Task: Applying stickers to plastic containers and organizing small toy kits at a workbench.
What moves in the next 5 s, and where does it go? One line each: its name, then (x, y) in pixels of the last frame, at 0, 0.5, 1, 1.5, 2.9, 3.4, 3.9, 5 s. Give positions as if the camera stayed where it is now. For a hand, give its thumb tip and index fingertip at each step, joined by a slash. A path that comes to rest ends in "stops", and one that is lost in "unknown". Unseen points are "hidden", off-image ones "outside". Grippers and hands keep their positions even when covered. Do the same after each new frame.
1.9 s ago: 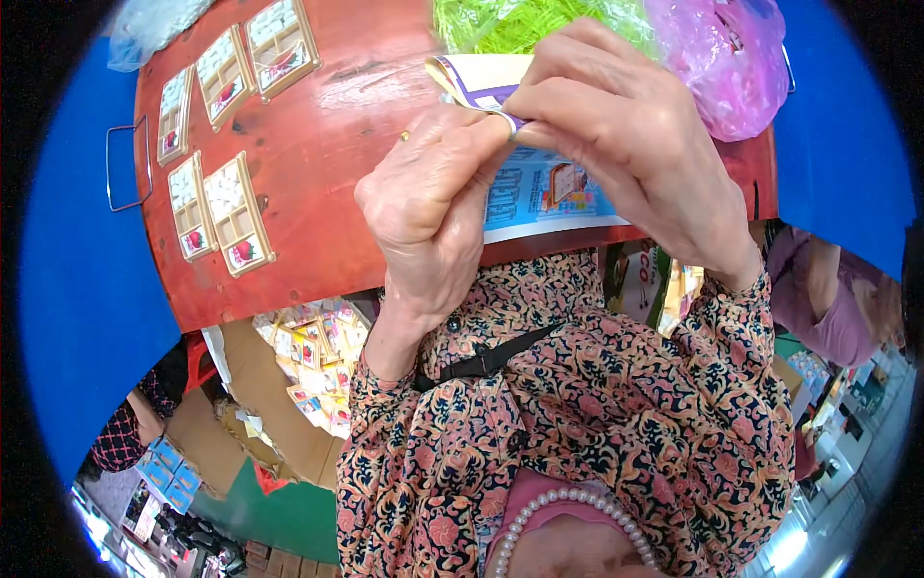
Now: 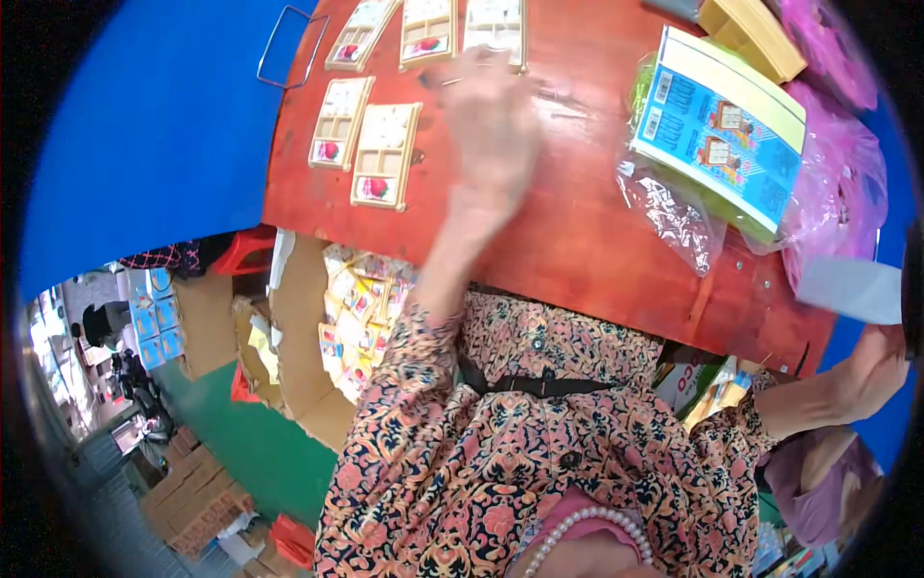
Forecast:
purple label sticker: (859, 289) (677, 184) (466, 209) (481, 226) (489, 203) (472, 247) (463, 265) (496, 314)
beige toy kit tray: (384, 155) (440, 166) (496, 171) (496, 171) (502, 192) (473, 226) (461, 244) (535, 289)
left hand: (522, 83)/(511, 57) (450, 184)/(422, 168) (481, 262)/(474, 203) (441, 191)/(446, 186) (459, 168)/(451, 171) (432, 231)/(432, 237) (437, 266)/(429, 259) (487, 313)/(505, 277)

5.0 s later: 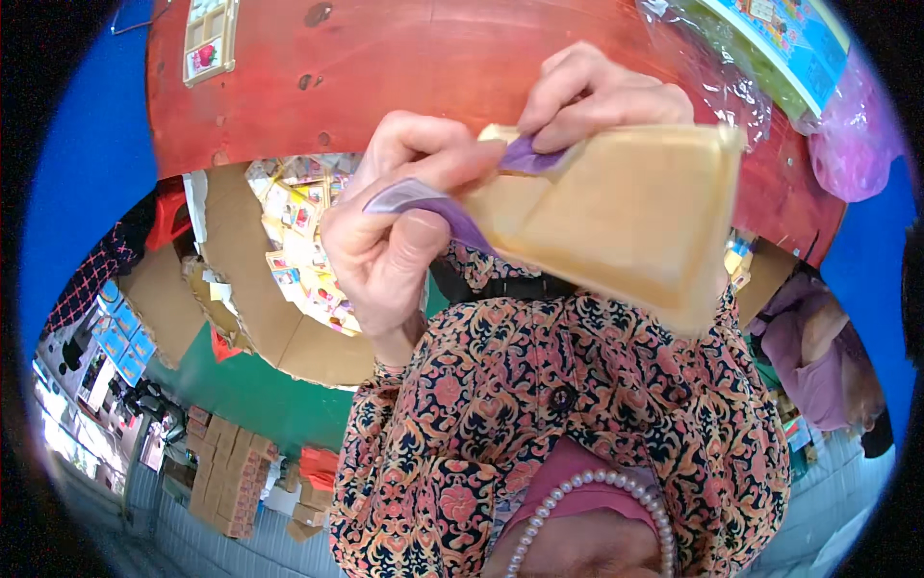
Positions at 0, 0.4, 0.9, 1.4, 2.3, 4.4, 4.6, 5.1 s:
sticker backing sheet: (780, 29) (780, 29) (780, 29) (780, 29) (780, 29) outside outside outside
purple label sticker: (469, 217) (534, 213) (544, 212) (539, 207) (529, 173) hidden hidden hidden
blue label sticker: hidden hidden hidden hidden hidden outside outside (770, 6)
blue label sticker: (770, 22) (770, 22) (770, 22) (770, 22) (770, 22) (697, 20) (700, 6) (689, 48)
beige toy kit tray: (599, 210) (631, 256) (624, 238) (605, 237) (580, 230) hidden hidden hidden
left hand: (457, 223)/(472, 154) (505, 239)/(525, 194) (514, 231)/(521, 169) (529, 206)/(517, 177) (523, 228)/(543, 182) (286, 148)/(273, 130) outside outside
right hand: (547, 163)/(531, 140) (570, 199)/(570, 175) (611, 283)/(562, 182) (602, 267)/(567, 188) (558, 191)/(545, 160) unknown

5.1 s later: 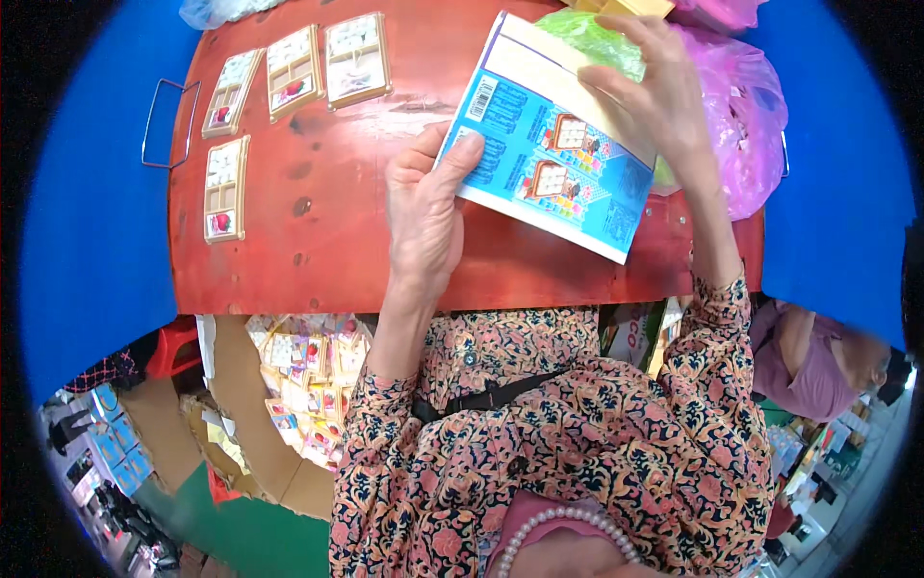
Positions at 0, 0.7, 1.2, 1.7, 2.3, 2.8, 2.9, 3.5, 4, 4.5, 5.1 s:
sticker backing sheet: (553, 137) (539, 157) (540, 163) (543, 168) (551, 170) (549, 163) (551, 163) (555, 160) (564, 148) (601, 119) (586, 93)
blue label sticker: (563, 134) (536, 157) (527, 157) (529, 157) (540, 167) (539, 168) (539, 166) (548, 165) (584, 126) (749, 125) (749, 189)
blue label sticker: (549, 185) (549, 195) (546, 199) (554, 199) (565, 203) (563, 203) (561, 203) (562, 204) (576, 195) (600, 145) (565, 115)
left hand: (475, 136)/(487, 119) (517, 161)/(521, 140) (519, 171)/(521, 143) (526, 171)/(528, 153) (525, 171)/(530, 160) (526, 179)/(532, 163) (526, 179)/(531, 164) (523, 178)/(528, 166) (504, 160)/(511, 143) (484, 113)/(505, 110) (232, 163)/(219, 160)
right hand: (584, 69)/(592, 39) (540, 151)/(527, 128) (539, 156)/(526, 131) (537, 156)/(535, 139) (541, 159)/(539, 145) (560, 170)/(556, 150) (556, 166)/(555, 148) (537, 159)/(536, 146) (605, 117)/(599, 103) (802, 163)/(796, 137) (816, 204)/(805, 164)

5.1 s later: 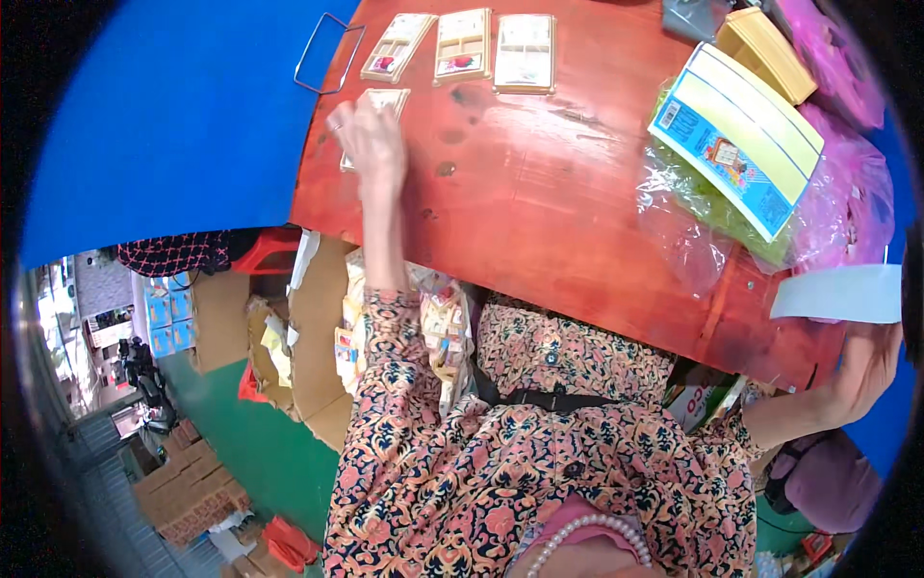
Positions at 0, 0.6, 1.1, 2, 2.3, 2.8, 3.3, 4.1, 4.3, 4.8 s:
blue label sticker: (845, 293) (676, 203) (526, 219) (491, 191) (489, 190) (492, 196) (488, 235) (472, 276) (473, 261) (500, 296)
beige toy kit tray: (375, 127) (480, 168) (488, 177) (488, 177) (488, 177) (490, 183) (484, 218) (456, 257) (461, 230) (602, 294)
left hand: (387, 106)/(375, 99) (474, 192)/(456, 177) (482, 235)/(483, 206) (448, 174)/(451, 180) (448, 174)/(450, 182) (450, 177)/(450, 186) (447, 225)/(443, 233) (434, 290)/(427, 273) (448, 274)/(433, 259) (517, 301)/(527, 277)
right hand: (894, 330)/(897, 285) (759, 192)/(722, 145) (500, 216)/(498, 200) (522, 186)/(537, 183) (519, 186)/(536, 184) (518, 188)/(541, 196) (514, 225)/(540, 222) (503, 249)/(525, 238) (516, 255)/(531, 240) (586, 288)/(575, 264)

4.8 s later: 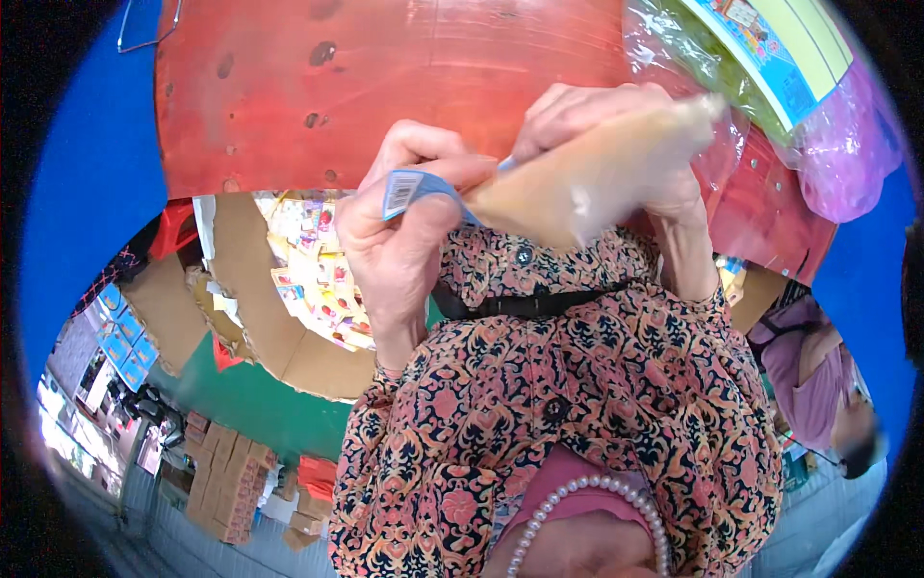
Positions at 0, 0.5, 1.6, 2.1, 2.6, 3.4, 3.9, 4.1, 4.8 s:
sticker backing sheet: (772, 40) (772, 40) (772, 40) (772, 40) outside outside (799, 16) (801, 9) (785, 5)
blue label sticker: (433, 195) (555, 227) (552, 233) (341, 205) (336, 260) hidden hidden hidden hidden
blue label sticker: (751, 36) (751, 36) (751, 36) (751, 36) (724, 11) (717, 15) (758, 33) (755, 27) (737, 39)
beige toy kit tray: (585, 173) (652, 277) (650, 198) (318, 194) (329, 259) hidden hidden hidden hidden
left hand: (460, 209)/(467, 167) (552, 250)/(550, 225) (581, 240)/(594, 162) (317, 224)/(305, 191) (279, 258)/(265, 257) outside outside outside (706, 4)/outside
right hand: (561, 167)/(539, 135) (646, 224)/(632, 212) (620, 195)/(620, 166) (668, 128)/(686, 62) (780, 51)/(816, 35) (723, 19)/outside outside (748, 18)/(744, 1) (751, 14)/(743, 13)

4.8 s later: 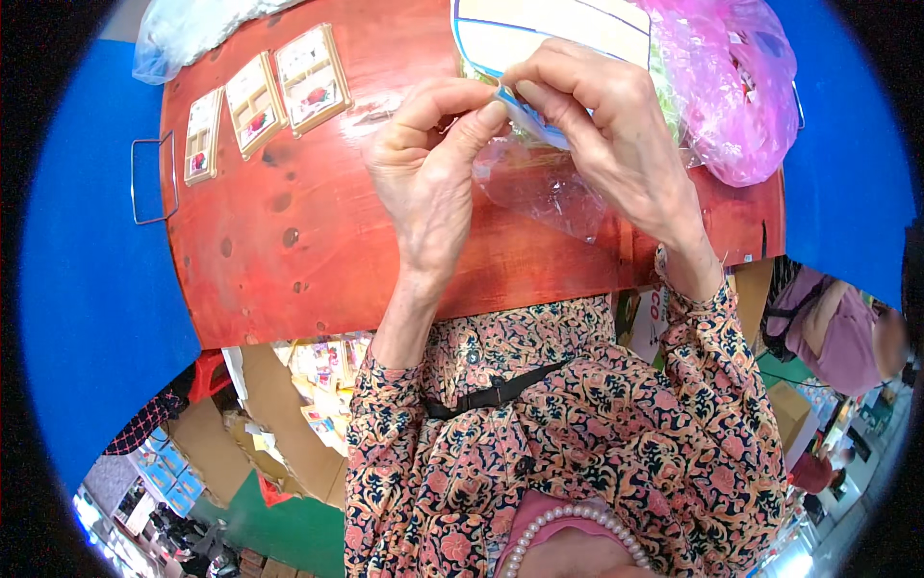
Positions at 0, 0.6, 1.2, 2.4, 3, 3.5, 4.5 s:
sticker backing sheet: (553, 51) (540, 14) (535, 51) stops
blue label sticker: (539, 116) (639, 36) (781, 111) (353, 257) (364, 268) (354, 231) (356, 219)
beige toy kit tray: (312, 78) (312, 78) (309, 76) (330, 217) stops
left hand: (498, 109)/(499, 100) (454, 68)/(457, 67) (344, 51)/(328, 54) (331, 304)/(331, 236) (310, 278)/(308, 250) (304, 238)/(299, 235) (312, 221)/(311, 225)
right hand: (524, 93)/(524, 93) (695, 14)/(674, 5) (854, 152)/(849, 133) (354, 294)/(333, 273) (405, 263)/(404, 239) (391, 224)/(397, 213) (386, 204)/(393, 195)

